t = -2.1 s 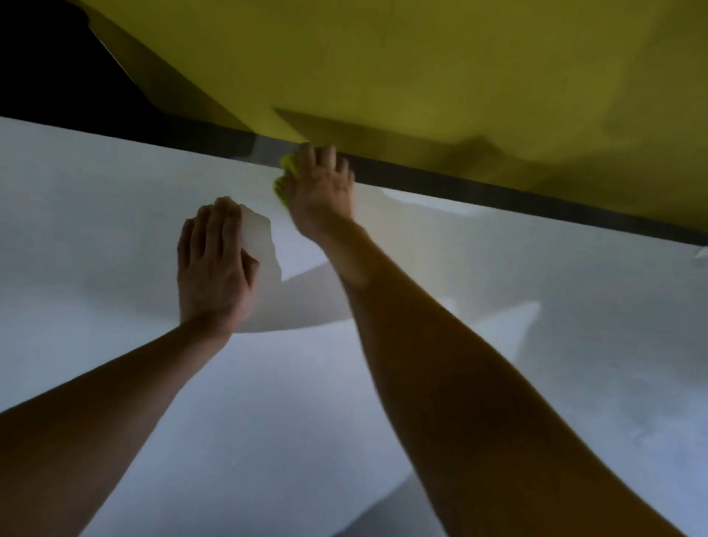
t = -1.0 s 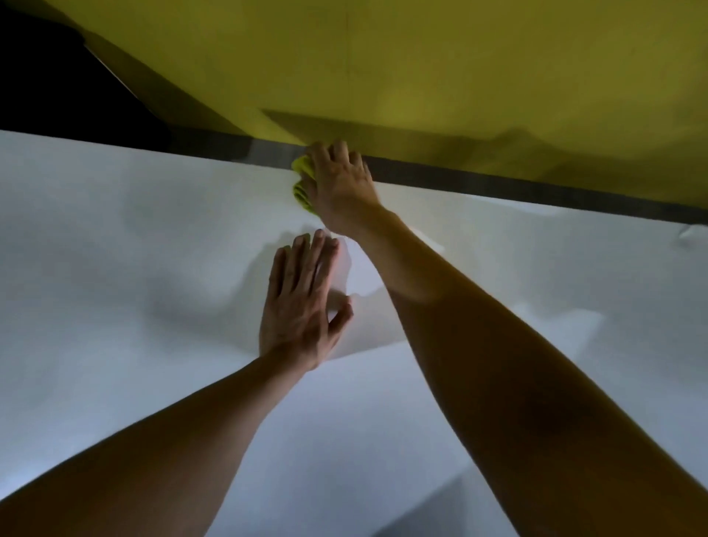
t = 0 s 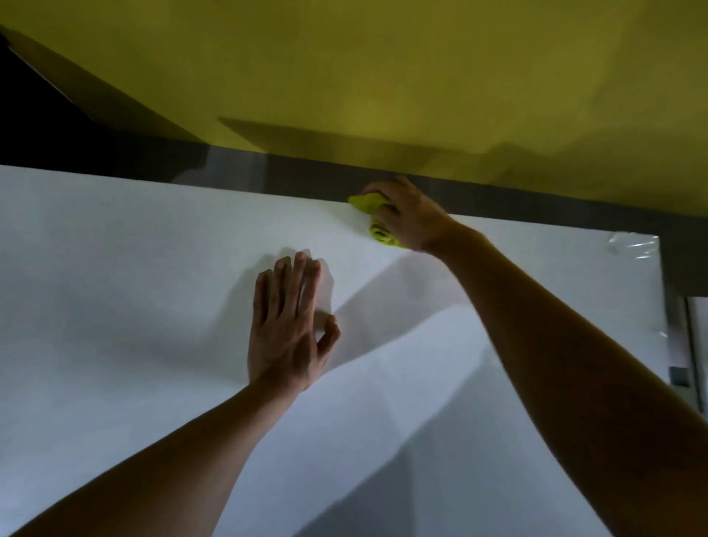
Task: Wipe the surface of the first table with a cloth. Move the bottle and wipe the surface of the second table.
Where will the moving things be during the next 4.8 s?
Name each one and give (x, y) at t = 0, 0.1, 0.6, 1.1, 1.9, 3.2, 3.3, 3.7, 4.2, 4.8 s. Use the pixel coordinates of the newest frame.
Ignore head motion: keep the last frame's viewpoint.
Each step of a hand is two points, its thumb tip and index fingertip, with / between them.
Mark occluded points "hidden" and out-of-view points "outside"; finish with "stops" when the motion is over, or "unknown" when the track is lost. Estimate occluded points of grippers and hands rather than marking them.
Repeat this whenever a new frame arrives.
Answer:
yellow and black cleaning cloth: (378, 217) (436, 223) (335, 212) (524, 231) (591, 234) (643, 252) (637, 242) (655, 277) outside outside
left hand: (329, 317)/(308, 262) (331, 317)/(308, 262) (326, 312)/(306, 263) (498, 303)/(496, 259) (504, 298)/(498, 257) (505, 297)/(501, 255) (507, 296)/(501, 255) (508, 302)/(504, 259) (502, 335)/(502, 291) outside
right hand: (376, 208)/(366, 198) (433, 214)/(421, 206) (336, 212)/(341, 187) (525, 230)/(523, 210) (595, 229)/(597, 216) (663, 241)/(659, 239) (663, 228)/(656, 225) (652, 282)/(675, 271) outside outside

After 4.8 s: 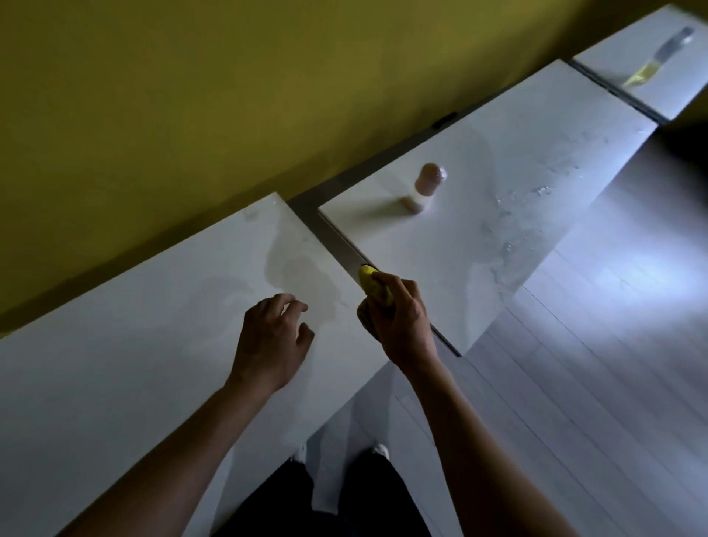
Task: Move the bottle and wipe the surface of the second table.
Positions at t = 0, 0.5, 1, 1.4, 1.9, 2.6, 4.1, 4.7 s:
yellow and black cleaning cloth: (372, 291) (496, 334) (475, 315) (431, 282) (461, 260) (461, 284) (480, 215) (442, 224)
left hand: (302, 328)/(301, 312) (441, 365)/(437, 348) (444, 383)/(438, 359) (411, 323)/(403, 301) (428, 330)/(407, 302) (431, 320)/(411, 303) (448, 306)/(429, 290) (443, 301)/(426, 289)
right hand: (372, 305)/(378, 277) (494, 348)/(498, 321) (478, 340)/(477, 312) (427, 315)/(422, 289) (456, 289)/(453, 263) (469, 318)/(458, 294) (474, 236)/(468, 218) (450, 250)/(438, 231)

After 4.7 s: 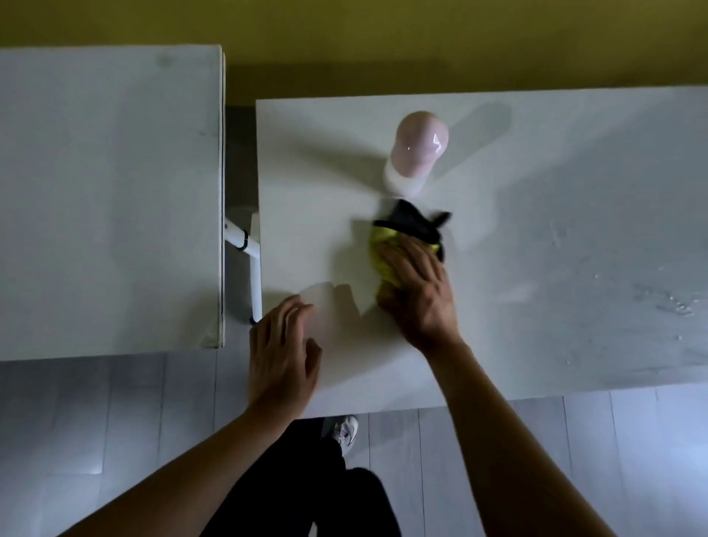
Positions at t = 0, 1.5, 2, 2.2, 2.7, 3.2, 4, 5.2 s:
yellow and black cleaning cloth: (403, 237) (484, 218) (294, 212) (281, 226) (453, 171) (340, 149) (294, 115) (569, 108)
left hand: (306, 340)/(304, 307) (346, 319)/(309, 275) (341, 323)/(295, 295) (342, 322)/(296, 298) (313, 271)/(287, 247) (315, 250)/(300, 221) (322, 213)/(311, 182) (381, 190)/(382, 167)
right hand: (383, 282)/(389, 243) (460, 241)/(474, 206) (301, 247)/(274, 217) (297, 258)/(269, 232) (439, 204)/(436, 172) (336, 184)/(326, 155) (293, 154)/(280, 121) (544, 119)/(555, 97)

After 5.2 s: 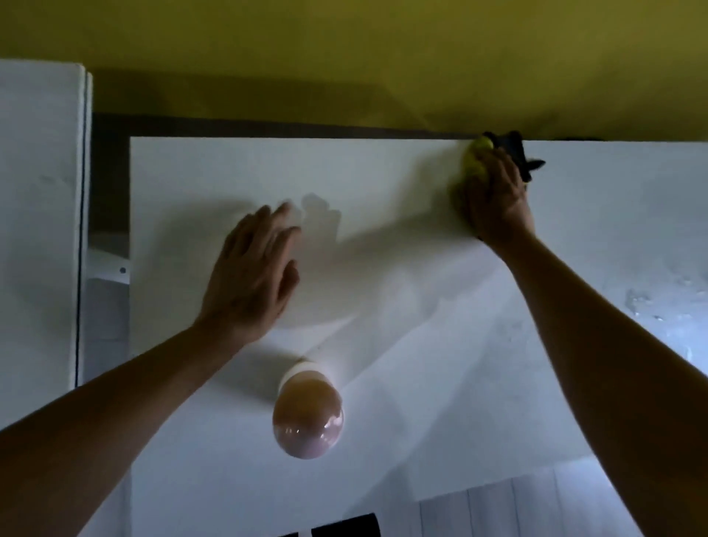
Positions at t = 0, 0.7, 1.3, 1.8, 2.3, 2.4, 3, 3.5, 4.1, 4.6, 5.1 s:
yellow and black cleaning cloth: (493, 166) (462, 173) (407, 227) (577, 280) (458, 333) (488, 329) (541, 370) (682, 398) (584, 390) outside (659, 340)
left hand: (288, 260)/(290, 229) (356, 236)/(364, 202) (352, 239)/(362, 207) (359, 245)/(362, 213) (430, 282)/(425, 247) (450, 310)/(439, 282) (462, 364)/(465, 324) (459, 365)/(466, 325) (488, 363)/(487, 327) (560, 325)/(561, 280) (561, 313)/(568, 272)
right hand: (469, 176)/(480, 152) (433, 208)/(438, 179) (366, 271)/(375, 232) (547, 294)/(558, 265) (426, 384)/(438, 336) (454, 375)/(463, 332) (494, 406)/(520, 368) (650, 408)/(660, 382) (543, 431)/(564, 387) outside (633, 374)/(636, 336)

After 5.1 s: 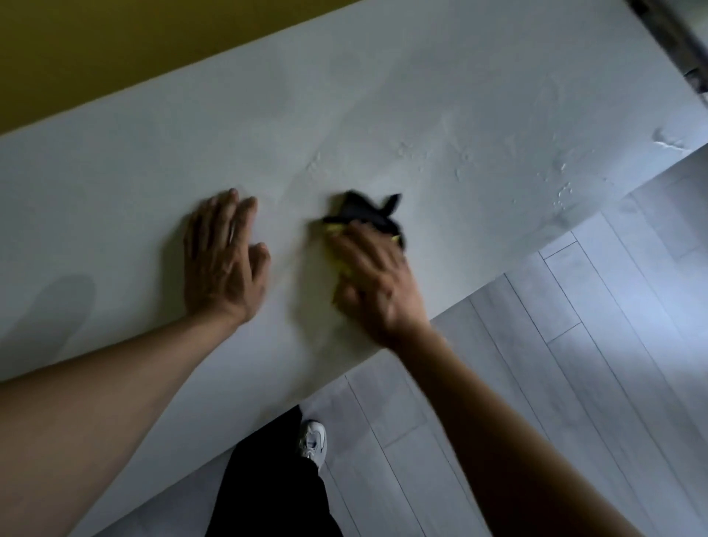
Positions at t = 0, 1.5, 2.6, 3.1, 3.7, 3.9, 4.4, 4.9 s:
yellow and black cleaning cloth: (360, 228) (283, 148) (295, 105) (363, 68) (400, 4) (304, 21) outside (321, 110)
left hand: (256, 244)/(245, 198) (246, 239)/(231, 199) (238, 239)/(211, 199) (272, 151)/(259, 124) (267, 153)/(253, 125) (268, 154)/(253, 125) (269, 156)/(257, 127) (283, 157)/(260, 128)
right hand: (341, 277)/(341, 233) (260, 201)/(261, 158) (283, 164)/(277, 120) (335, 108)/(340, 80) (381, 22)/outside (285, 68)/(280, 40) (361, 23)/outside (292, 153)/(294, 122)

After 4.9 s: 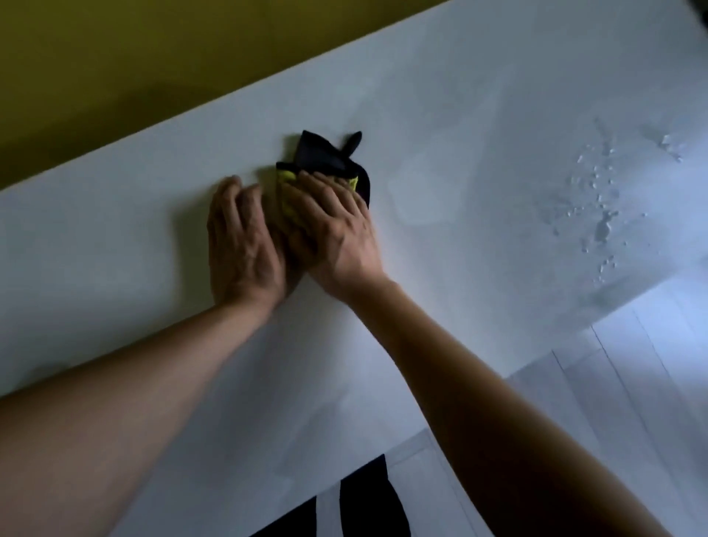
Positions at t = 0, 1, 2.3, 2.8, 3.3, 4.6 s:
yellow and black cleaning cloth: (321, 175) (640, 212) (500, 230) (593, 139) (607, 94) (474, 56)
left hand: (278, 224)/(252, 189) (443, 247)/(442, 201) (435, 239)/(429, 195) (438, 238)/(429, 193) (439, 235)/(430, 193) (431, 212)/(415, 168)
right hand: (287, 225)/(289, 187) (606, 234)/(617, 200) (483, 282)/(476, 234) (543, 171)/(554, 133) (569, 124)/(575, 92) (452, 111)/(447, 69)

